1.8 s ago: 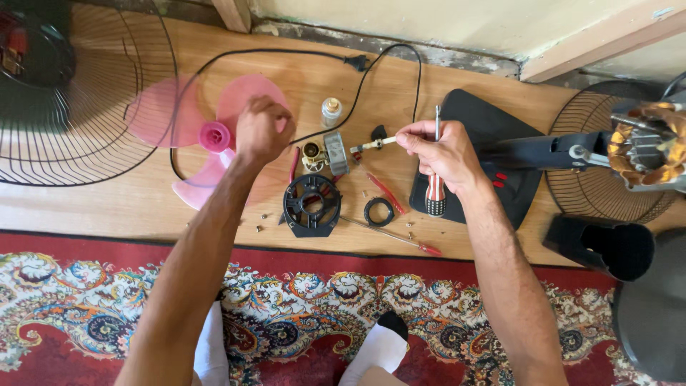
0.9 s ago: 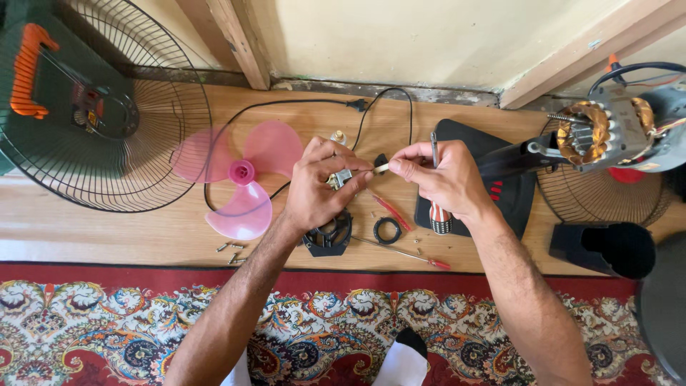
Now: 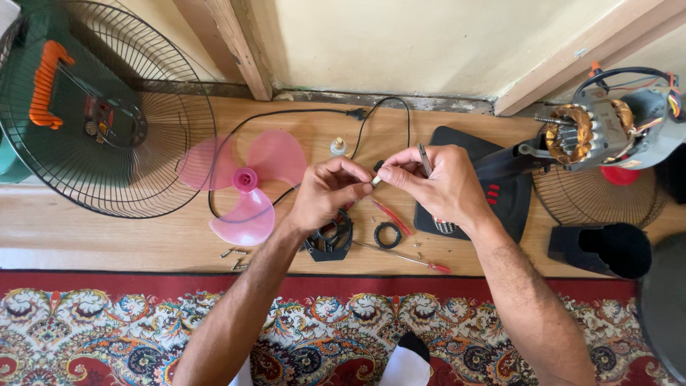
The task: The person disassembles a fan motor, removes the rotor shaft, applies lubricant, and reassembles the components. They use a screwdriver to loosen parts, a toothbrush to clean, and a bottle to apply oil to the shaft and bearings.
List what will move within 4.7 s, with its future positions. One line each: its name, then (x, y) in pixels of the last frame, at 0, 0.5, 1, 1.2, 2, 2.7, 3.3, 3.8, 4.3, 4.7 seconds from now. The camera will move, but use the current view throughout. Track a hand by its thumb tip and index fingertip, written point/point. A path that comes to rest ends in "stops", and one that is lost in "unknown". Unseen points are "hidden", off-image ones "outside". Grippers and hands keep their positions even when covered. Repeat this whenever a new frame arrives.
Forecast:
white plastic gearbox shaft: (376, 180) (391, 186) (435, 228) (436, 230) (436, 229) (417, 196) (391, 172) (384, 173) (379, 176) (377, 181)
screwdriver with stars-and-stripes handle: (435, 195) (472, 214) (495, 268) (502, 279) hidden hidden hidden hidden hidden hidden
left hand: (367, 188)/(366, 179) (384, 191)/(385, 184) (426, 233)/(429, 224) (427, 233)/(430, 225) (427, 230)/(429, 222) (410, 206)/(407, 196) (385, 186)/(380, 176) (379, 186)/(370, 177) (376, 188)/(369, 180) (370, 189)/(364, 182)
right hand: (383, 172)/(388, 167) (426, 186)/(430, 186) (456, 250)/(474, 246) (462, 254)/(483, 251) (449, 246)/(451, 244) (438, 197)/(434, 195) (411, 178)/(404, 170) (403, 176)/(395, 167) (395, 179)/(392, 167) (393, 183)/(393, 167)

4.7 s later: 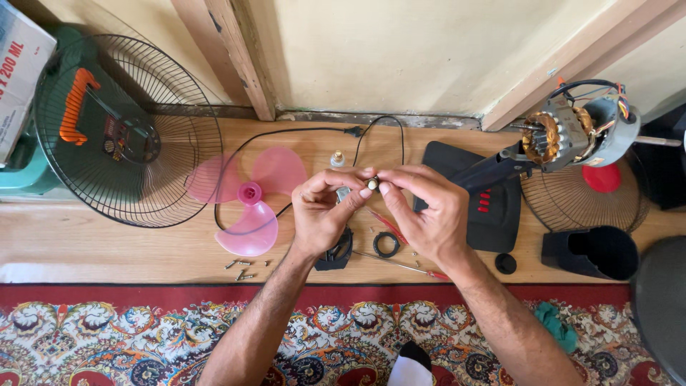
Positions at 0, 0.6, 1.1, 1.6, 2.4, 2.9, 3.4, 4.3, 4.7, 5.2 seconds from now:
white plastic gearbox shaft: (372, 184) (354, 174) (322, 180) (322, 186) (325, 188) (326, 187) (326, 188) (331, 186) (331, 189) (328, 191)
left hand: (365, 193)/(360, 187) (343, 183)/(341, 178) (318, 188)/(313, 182) (319, 193)/(315, 187) (322, 194)/(319, 188) (321, 195)/(320, 190) (323, 195)/(321, 188) (326, 192)/(326, 185) (326, 193)/(325, 186) (322, 196)/(321, 190)
right hand: (385, 186)/(386, 171) (351, 184)/(357, 168) (321, 180)/(330, 184) (321, 191)/(326, 189) (328, 194)/(330, 192) stops

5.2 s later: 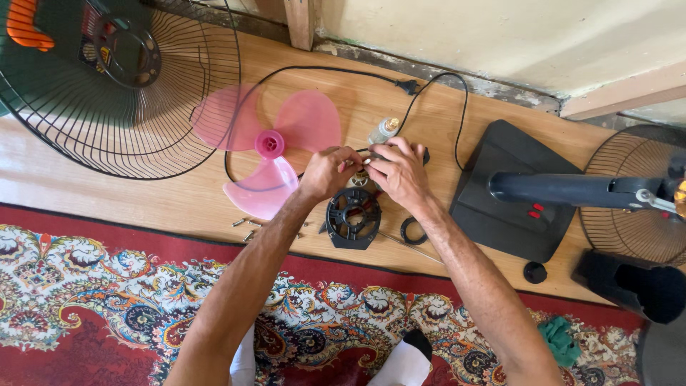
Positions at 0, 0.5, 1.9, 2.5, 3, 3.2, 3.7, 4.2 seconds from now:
white plastic gearbox shaft: (366, 162) (362, 162) (362, 164) (361, 166) hidden hidden hidden (359, 144)
left hand: (358, 167)/(358, 160) (355, 168)/(353, 162) (352, 165)/(358, 158) (353, 176)/(360, 159) (362, 167)/(363, 161) (359, 169)/(363, 160) (360, 166)/(364, 157) (359, 151)/(358, 143)
right hand: (368, 172)/(370, 167) (365, 171)/(368, 169) (370, 167)/(370, 161) (372, 177)/(372, 168) (372, 178)/(375, 162) (373, 181)/(379, 156) stops

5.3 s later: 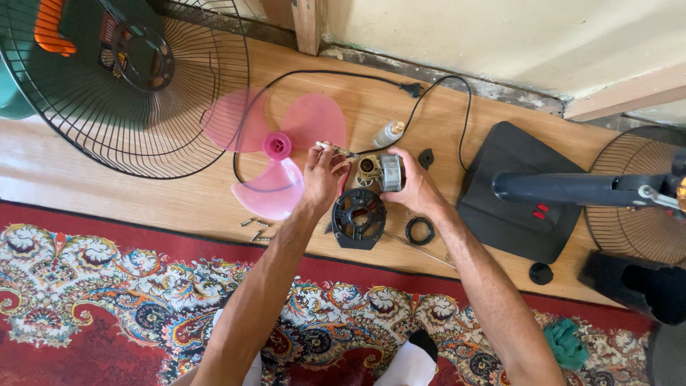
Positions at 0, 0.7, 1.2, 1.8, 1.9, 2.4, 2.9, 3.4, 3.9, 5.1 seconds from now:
white plastic gearbox shaft: (334, 149) (339, 144) (377, 127) (409, 115) (413, 115) (394, 135) (304, 148) (240, 189) (192, 262) (207, 279)
grey motor cover with cream gearbox: (384, 172) (369, 187) (391, 214) (475, 268) (493, 289) outside outside (273, 336) (224, 366) outside
small greasy round gear: hidden hidden hidden (405, 155) (407, 155) (393, 163) (308, 179) (243, 218) (204, 283) (215, 300)
left hand: (328, 148)/(328, 146) (328, 148)/(335, 147) (360, 125)/(370, 120) (394, 116)/(407, 106) (395, 115)/(409, 105) (373, 134)/(386, 125) (286, 152)/(294, 144) (219, 201)/(224, 194) (180, 271)/(185, 267) (196, 288)/(201, 283)
right hand: (382, 198)/(390, 149) (383, 206)/(366, 190) (386, 213)/(356, 216) (451, 198)/(418, 204) (450, 202)/(433, 203) (448, 221)/(527, 178) (387, 242)/(422, 179) (303, 288)/(290, 246) (283, 279)/(264, 293) (276, 278)/(270, 229)

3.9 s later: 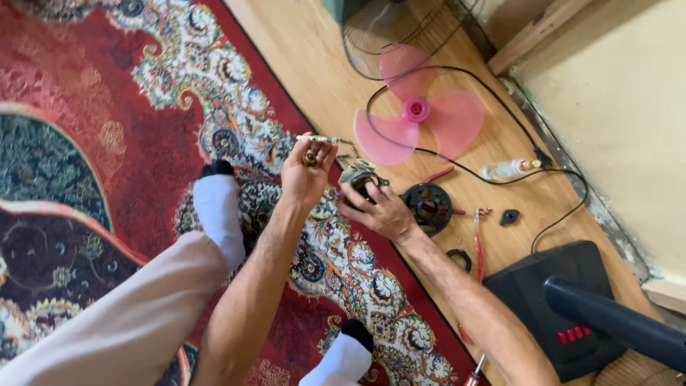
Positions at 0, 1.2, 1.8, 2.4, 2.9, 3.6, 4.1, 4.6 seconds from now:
white plastic gearbox shaft: (317, 138) (309, 160) (309, 156) (328, 150) (330, 151) (338, 155) (343, 156) (358, 153)
grey motor cover with cream gearbox: (362, 181) (332, 189) (347, 198) stops
small greasy round gear: (310, 159) (299, 179) (296, 175) (311, 172) hidden hidden hidden (341, 180)
left hand: (305, 137)/(310, 137) (297, 159)/(302, 159) (296, 155)/(301, 153) (309, 149)/(314, 147) (339, 155)/(341, 151) (346, 160)/(350, 148) (350, 158)/(356, 149) (345, 153)/(352, 145)
right hand: (358, 204)/(341, 201) (346, 203)/(375, 167) (324, 217)/(328, 214) (346, 197)/(345, 194) (339, 163)/(341, 157) (343, 169)/(342, 157) (344, 169)/(341, 151) (333, 190)/(334, 175)

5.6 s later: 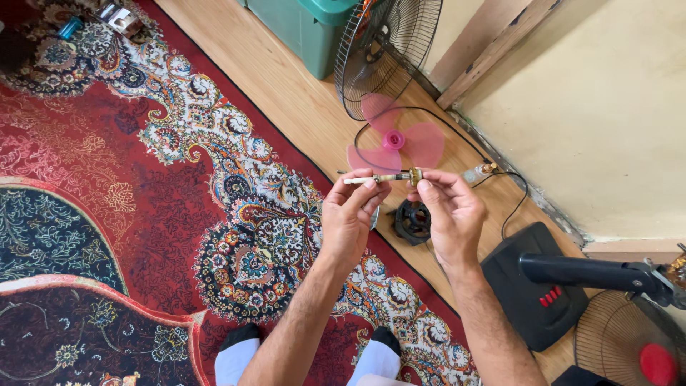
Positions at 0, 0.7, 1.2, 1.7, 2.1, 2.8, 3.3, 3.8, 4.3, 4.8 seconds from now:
white plastic gearbox shaft: (376, 178) (372, 179) (375, 182) (382, 185) (385, 184) (392, 186) (392, 177) (393, 182) (390, 176) (382, 168)
small greasy round gear: (415, 176) (422, 176) (420, 180) (416, 181) (414, 181) (403, 183) (400, 173) (399, 178) (397, 172) (390, 166)
left hand: (369, 184)/(367, 173) (365, 185)/(363, 174) (366, 187)/(365, 176) (377, 190)/(374, 179) (376, 189)/(376, 179) (379, 190)/(381, 182) (377, 184)/(382, 173) (380, 190)/(383, 177) (377, 182)/(381, 169) (372, 174)/(374, 162)
right hand: (424, 184)/(422, 174) (427, 186)/(440, 165) (416, 186)/(438, 178) (409, 189)/(417, 187) (410, 193)/(418, 187) (428, 197)/(456, 161) (383, 226)/(386, 213) (370, 225)/(377, 223) (369, 214)/(379, 213) (399, 191)/(403, 185)

